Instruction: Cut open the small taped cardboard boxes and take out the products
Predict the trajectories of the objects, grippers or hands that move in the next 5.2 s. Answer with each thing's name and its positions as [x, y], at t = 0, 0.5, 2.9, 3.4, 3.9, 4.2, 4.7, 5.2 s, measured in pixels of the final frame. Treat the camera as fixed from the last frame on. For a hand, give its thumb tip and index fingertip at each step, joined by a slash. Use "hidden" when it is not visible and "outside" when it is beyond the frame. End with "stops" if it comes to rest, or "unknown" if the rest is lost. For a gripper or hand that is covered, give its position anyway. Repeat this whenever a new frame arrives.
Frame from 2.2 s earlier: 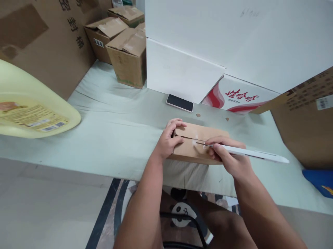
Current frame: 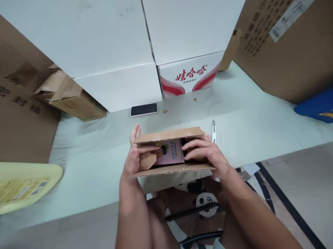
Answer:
small brown cardboard box: [171, 154] [169, 149] [209, 113] stops
pink product box: [170, 152] [170, 152] [126, 147] [163, 156] [149, 156] [146, 157] [150, 160] [163, 147]
left hand: [132, 145]/[149, 150] [116, 155]/[118, 156] [112, 147]/[103, 136] [168, 171]/[158, 140] [128, 155]/[136, 146] [150, 163]/[128, 143] [144, 160]/[137, 140] [162, 161]/[153, 137]
right hand: [206, 153]/[187, 163] [205, 168]/[201, 168] [213, 128]/[224, 116] [175, 167]/[174, 142] [163, 164]/[158, 148] [162, 173]/[155, 155] [164, 169]/[165, 142] [165, 162]/[172, 130]

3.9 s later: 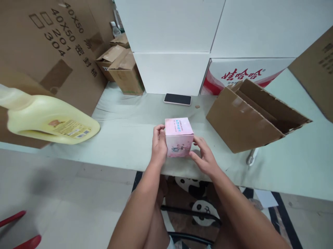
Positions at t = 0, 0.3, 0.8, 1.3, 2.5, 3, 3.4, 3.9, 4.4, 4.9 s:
small brown cardboard box: [253, 116] [253, 116] [253, 116] [253, 116] [253, 116] [253, 116] [253, 116] [246, 113] outside [298, 73]
pink product box: [179, 137] [178, 137] [181, 141] [200, 132] outside outside [331, 99] [303, 66] [303, 66] hidden
left hand: [160, 130]/[165, 126] [181, 143]/[161, 120] [176, 138]/[169, 120] [195, 144]/[187, 121] [178, 141]/[180, 136] [185, 145]/[183, 137] [183, 146]/[181, 137] [188, 145]/[185, 137] [188, 146]/[185, 137] [182, 147]/[182, 138]
right hand: [189, 150]/[187, 134] [184, 157]/[183, 138] [190, 155]/[194, 131] [198, 147]/[209, 120] outside unknown

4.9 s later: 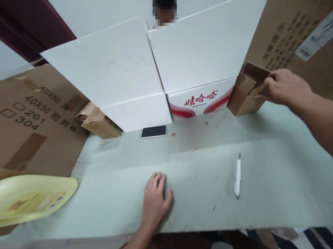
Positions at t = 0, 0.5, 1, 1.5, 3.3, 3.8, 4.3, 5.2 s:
small brown cardboard box: [249, 90] [242, 93] stops
white utility knife: [238, 176] [238, 176] hidden hidden outside outside [192, 219] [216, 175]
brown cardboard box with green print: [102, 124] [102, 124] [102, 124] [101, 129] [176, 186] [179, 189] [178, 188] [178, 199]
left hand: [166, 189]/[165, 176] [168, 190]/[166, 178] [124, 182]/[131, 169] [121, 181]/[128, 170] [144, 193]/[145, 180] [145, 195]/[147, 181] [144, 195]/[140, 169] [135, 192]/[132, 197]
right hand: [253, 87]/[262, 86] [219, 127]/[222, 114] [104, 139]/[102, 130] [97, 138]/[94, 127] outside/[179, 213] [174, 235]/[167, 235] unknown

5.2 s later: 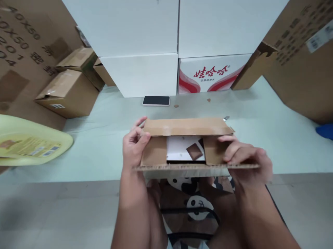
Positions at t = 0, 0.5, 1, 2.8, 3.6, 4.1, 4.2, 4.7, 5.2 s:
brown cardboard box with green print: [188, 144] [189, 152] [188, 156] [186, 148] [181, 143] [188, 137] [186, 135] [182, 135] [117, 118]
white Super Meal box: [185, 149] [185, 149] [185, 149] [185, 149] [173, 136] [308, 155] [285, 158] [289, 180] [256, 176]
left hand: [152, 133]/[144, 142] [166, 150]/[168, 146] [156, 150]/[164, 147] [141, 163]/[139, 155] [141, 149]/[132, 126] [119, 128]/[131, 122] [118, 128]/[126, 121] [207, 177]/[211, 158] [137, 132]/[126, 128]
right hand: [256, 150]/[230, 166] [243, 156]/[206, 163] [239, 170]/[199, 164] unknown

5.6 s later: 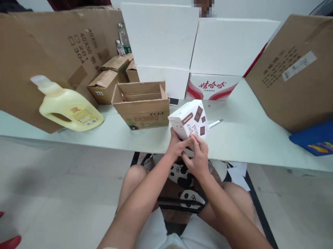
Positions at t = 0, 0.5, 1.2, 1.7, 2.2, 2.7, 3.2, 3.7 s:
brown cardboard box with green print: [142, 106] [142, 106] [142, 106] [142, 106] [142, 106] [140, 105] [188, 101] [255, 101]
white Super Meal box: [189, 122] [206, 80] [234, 96] [244, 102] [236, 89] stops
left hand: [195, 138]/[181, 127] [195, 86]/[191, 81] [183, 129]/[178, 135] [188, 122]/[182, 128] [185, 120]/[179, 125] [178, 128]/[172, 131] [179, 139]/[172, 139] [186, 133]/[180, 131]
right hand: [185, 149]/[190, 133] [205, 100]/[213, 94] unknown

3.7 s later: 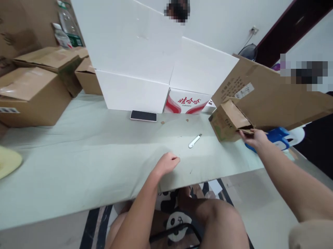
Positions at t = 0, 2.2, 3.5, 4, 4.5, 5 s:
white utility knife: [195, 141] [195, 141] [195, 141] [228, 158] [208, 172] [207, 169]
brown cardboard box with green print: [230, 121] [221, 103] stops
taped cardboard box with barcode label: [31, 97] [165, 149] [175, 151] [189, 151] [193, 154] [192, 153]
left hand: [177, 161]/[171, 162] [89, 150]/[95, 162] [168, 157]/[156, 138] [179, 163]/[164, 138] stops
right hand: [247, 125]/[241, 122] [183, 146]/[176, 133] [197, 149]/[197, 148] [235, 169]/[233, 172] [208, 171]/[204, 180] [206, 166]/[203, 171]

